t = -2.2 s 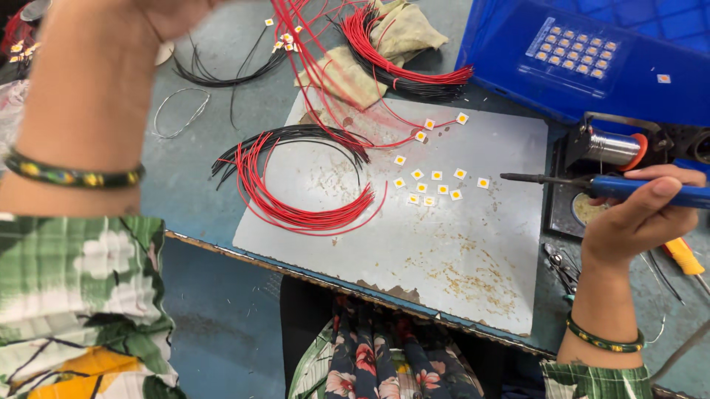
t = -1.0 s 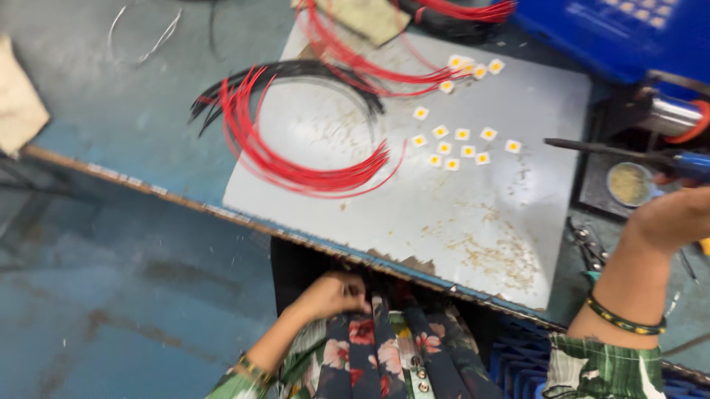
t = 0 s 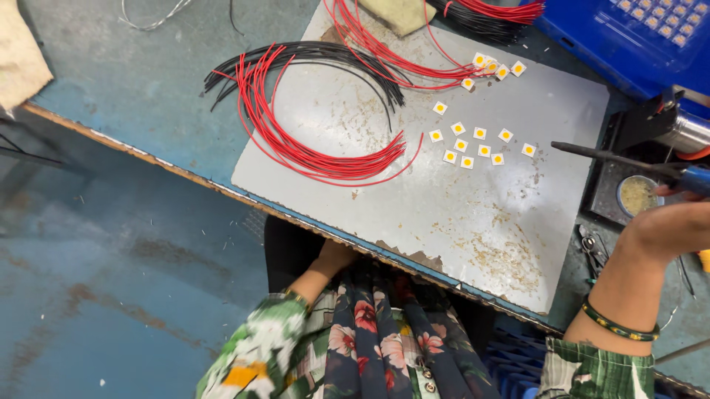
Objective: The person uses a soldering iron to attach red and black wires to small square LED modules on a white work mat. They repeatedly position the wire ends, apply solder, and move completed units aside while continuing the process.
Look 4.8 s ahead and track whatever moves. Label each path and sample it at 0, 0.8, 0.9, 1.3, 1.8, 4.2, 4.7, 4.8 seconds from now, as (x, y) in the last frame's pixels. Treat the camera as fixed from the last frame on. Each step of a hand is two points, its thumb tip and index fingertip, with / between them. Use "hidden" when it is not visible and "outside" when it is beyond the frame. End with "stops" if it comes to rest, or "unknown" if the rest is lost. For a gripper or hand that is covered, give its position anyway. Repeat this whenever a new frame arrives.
blue soldering iron: (671, 173) (653, 176) (652, 174) (655, 173) (655, 173) hidden outside outside
single red wire: hidden hidden hidden hidden hidden (324, 139) (410, 111) (406, 113)
left hand: (377, 233)/(377, 216) (389, 254)/(391, 242) (386, 245)/(392, 231) (397, 229)/(399, 211) (375, 235)/(372, 215) (479, 105)/(485, 92) (517, 144)/(528, 139) (508, 167)/(515, 161)
right hand: outside/(686, 174) outside/(676, 181) outside/(673, 179) outside/(677, 174) outside/(673, 181) unknown

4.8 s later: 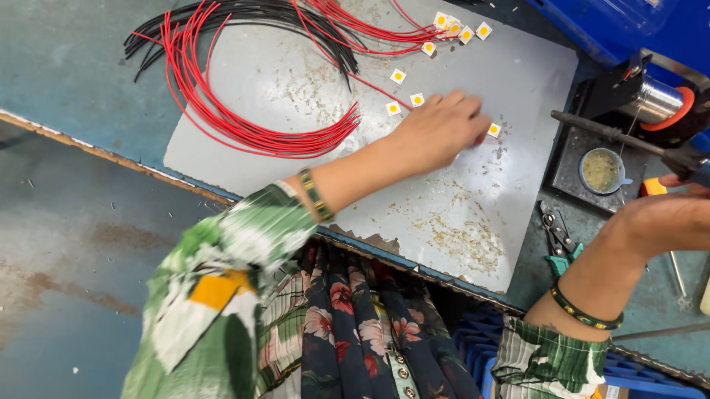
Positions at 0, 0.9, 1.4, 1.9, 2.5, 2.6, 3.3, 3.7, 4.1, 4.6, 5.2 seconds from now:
blue soldering iron: (671, 155) (680, 161) (683, 163) (652, 179) (619, 174) (609, 176) (602, 183) (592, 186) (561, 193) (526, 208) (511, 220)
single red wire: (364, 82) (352, 86) (320, 66) (301, 102) (292, 112) (295, 107) (297, 112) (303, 113) (293, 120) (294, 124) (298, 128)
square white and yellow LED module: hidden (423, 169) (423, 169) (423, 169) (423, 169) (423, 169) (423, 169) (420, 185) stops
left hand: (470, 140)/(478, 134) (436, 139)/(455, 135) (402, 98)/(407, 90) (394, 152)/(399, 144) (400, 175)/(406, 164) (405, 173)/(413, 162) (396, 181)/(404, 171) (405, 184)/(416, 177) (396, 193)/(398, 184) (391, 191)/(401, 186) (389, 191)/(404, 187)
right hand: outside/(702, 180) outside/(698, 182) outside/(707, 168) outside/(687, 184) outside/(658, 170) (702, 185)/(646, 173) (679, 197)/(633, 177) (669, 201)/(629, 177) (618, 210)/(588, 179) (545, 214)/(534, 191) (520, 222)/(516, 200)

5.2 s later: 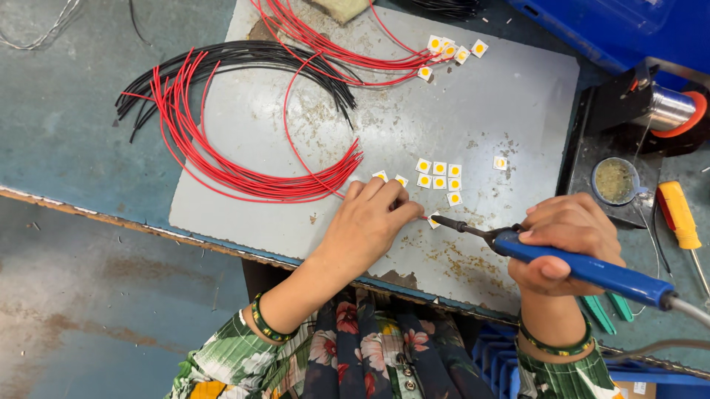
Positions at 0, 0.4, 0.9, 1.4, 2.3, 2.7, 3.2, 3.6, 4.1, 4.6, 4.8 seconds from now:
right hand: (551, 262)/(540, 229) (553, 257)/(540, 227) (565, 256)/(549, 226) (558, 254)/(544, 225) (557, 254)/(543, 224) (566, 257)/(553, 225) (565, 254)/(547, 225) (555, 254)/(543, 226) (544, 261)/(537, 230) (534, 258)/(530, 230) (532, 259)/(529, 230)

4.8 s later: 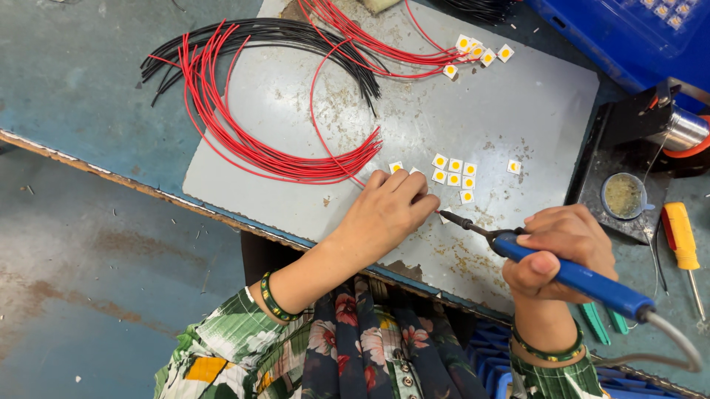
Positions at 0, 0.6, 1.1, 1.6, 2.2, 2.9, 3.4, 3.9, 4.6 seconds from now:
blue soldering iron: (532, 254) (540, 255) (583, 240) (580, 234) stops
single red wire: (332, 157) (332, 158) (335, 158) (321, 177) stops
single red wire: hidden hidden hidden hidden hidden (249, 159) (252, 167) (252, 167) (268, 174)
square white and yellow LED module: (446, 216) (446, 216) (453, 224) (456, 234) stops
left hand: (421, 213)/(427, 206) (421, 213)/(430, 207) (424, 233)/(431, 219) (366, 165)/(357, 152) (380, 166)/(375, 158) (376, 170)/(383, 163) (388, 197)/(395, 189) (392, 203)/(395, 194) (417, 199)/(422, 184)
right hand: (541, 260)/(537, 235) (552, 263)/(549, 238) (610, 252)/(602, 225) (605, 239)/(596, 217) (602, 232)/(594, 212) (602, 237)/(593, 213) (604, 240)/(593, 214) stops

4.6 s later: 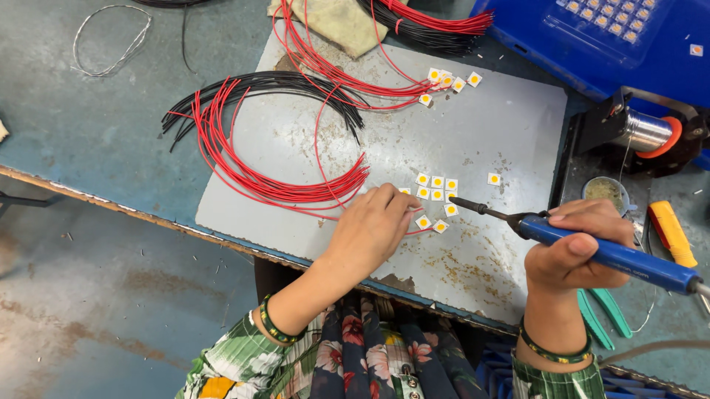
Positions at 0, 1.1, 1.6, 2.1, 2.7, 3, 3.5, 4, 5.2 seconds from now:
blue soldering iron: (560, 236) (567, 232) (566, 234) (519, 238) (516, 239) (515, 239) (514, 239) (510, 238) (505, 226)
single red wire: (272, 203) (277, 210) (264, 221) (279, 209) stops
left hand: (410, 216)/(414, 202) (420, 235)/(422, 217) (410, 224)/(411, 204) (411, 220)/(410, 197) stops
right hand: (581, 242)/(575, 220) (591, 234)/(582, 216) (589, 239)/(579, 219) (530, 245)/(529, 221) (527, 245)/(524, 223) (525, 247)/(525, 223) (524, 248)/(522, 224) (522, 248)/(522, 222) (511, 224)/(512, 210)

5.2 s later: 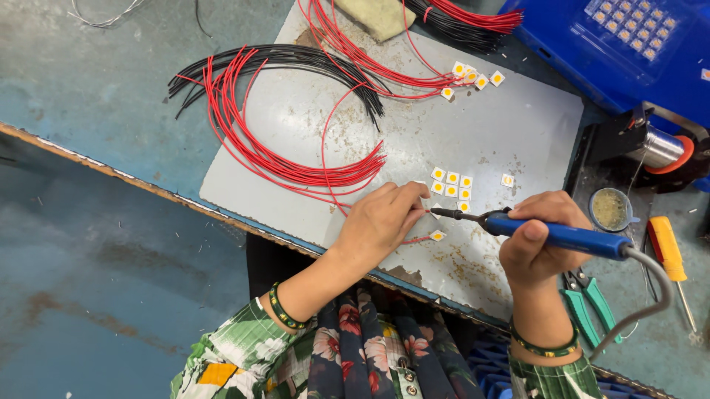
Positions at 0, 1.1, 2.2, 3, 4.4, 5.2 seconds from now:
blue soldering iron: (521, 227) (628, 200) (598, 206) (584, 209) (510, 206) (516, 201)
single red wire: hidden hidden (266, 169) (272, 183) (283, 181) (285, 180)
square white and yellow LED module: (420, 183) (420, 183) (420, 183) (425, 198) stops
left hand: (424, 214)/(424, 194) (421, 223)/(425, 201) (394, 193)/(389, 185) (404, 207)/(398, 200) (407, 194)/(405, 189) (406, 195)/(406, 188)
right hand: (531, 226)/(526, 213) outside/(665, 205) (656, 209)/(623, 198) (628, 212)/(607, 197) (518, 201)/(510, 196) (522, 192)/(526, 189)

